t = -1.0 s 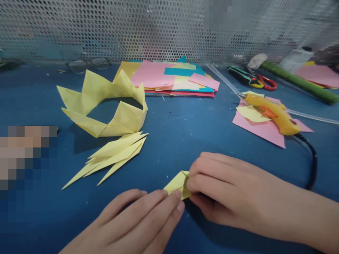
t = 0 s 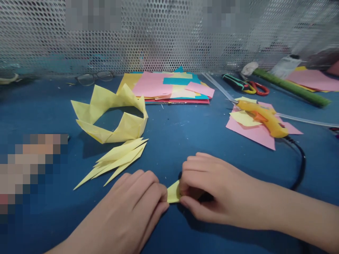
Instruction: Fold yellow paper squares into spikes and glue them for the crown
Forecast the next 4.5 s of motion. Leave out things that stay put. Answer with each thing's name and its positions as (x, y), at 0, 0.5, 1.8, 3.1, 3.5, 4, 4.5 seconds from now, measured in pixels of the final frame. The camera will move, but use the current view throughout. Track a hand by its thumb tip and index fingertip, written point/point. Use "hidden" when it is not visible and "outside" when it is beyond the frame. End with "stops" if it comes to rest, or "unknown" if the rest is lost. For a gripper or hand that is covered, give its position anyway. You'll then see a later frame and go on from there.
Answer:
folded yellow paper spike: (176, 193) (176, 192) (175, 192) (169, 193) stops
left hand: (161, 200)/(164, 203) (152, 200)/(155, 200) (157, 197)/(160, 206) (155, 197)/(152, 208) (156, 200)/(158, 201) (156, 198)/(154, 201) (156, 197)/(154, 200)
right hand: (183, 195)/(190, 201) (187, 195)/(195, 202) (177, 197)/(182, 206) (173, 194)/(176, 202) (172, 194)/(175, 199) (176, 190)/(172, 199) (186, 188)/(178, 199)

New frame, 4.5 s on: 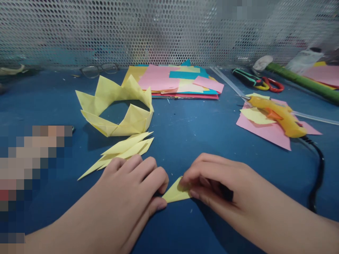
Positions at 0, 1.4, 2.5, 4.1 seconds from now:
left hand: (162, 194)/(160, 196) (163, 193)/(175, 187) (167, 188)/(163, 192) (141, 216)/(168, 205)
right hand: (194, 186)/(187, 197) (186, 190)/(180, 187) (187, 188)/(184, 194) (190, 193)/(176, 195)

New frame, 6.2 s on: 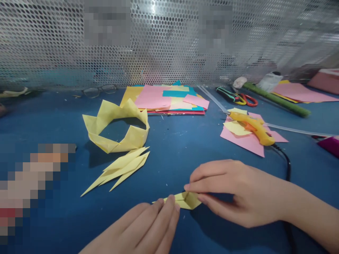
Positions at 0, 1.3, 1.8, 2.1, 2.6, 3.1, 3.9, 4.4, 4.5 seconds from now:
folded yellow paper spike: (183, 201) (181, 205) (183, 204) (177, 183) (178, 185) (178, 185) (176, 186) (174, 186) (173, 187)
yellow hot glue gun: (252, 127) (250, 122) (253, 110) (262, 108) (254, 114) (263, 102) (221, 150) (208, 165) (207, 167)
left hand: (166, 237)/(176, 216) (158, 240)/(160, 206) (154, 238)/(165, 207) (153, 236)/(168, 199) (170, 243)/(176, 194) (171, 243)/(176, 193) (155, 238)/(166, 201) stops
right hand: (200, 196)/(185, 201) (250, 125)/(252, 121) (244, 125)/(246, 124) (252, 118)/(253, 116) (244, 127)/(246, 127) (251, 113)/(255, 110) (209, 150)/(209, 146) (205, 165)/(218, 165) (206, 165)/(218, 166)

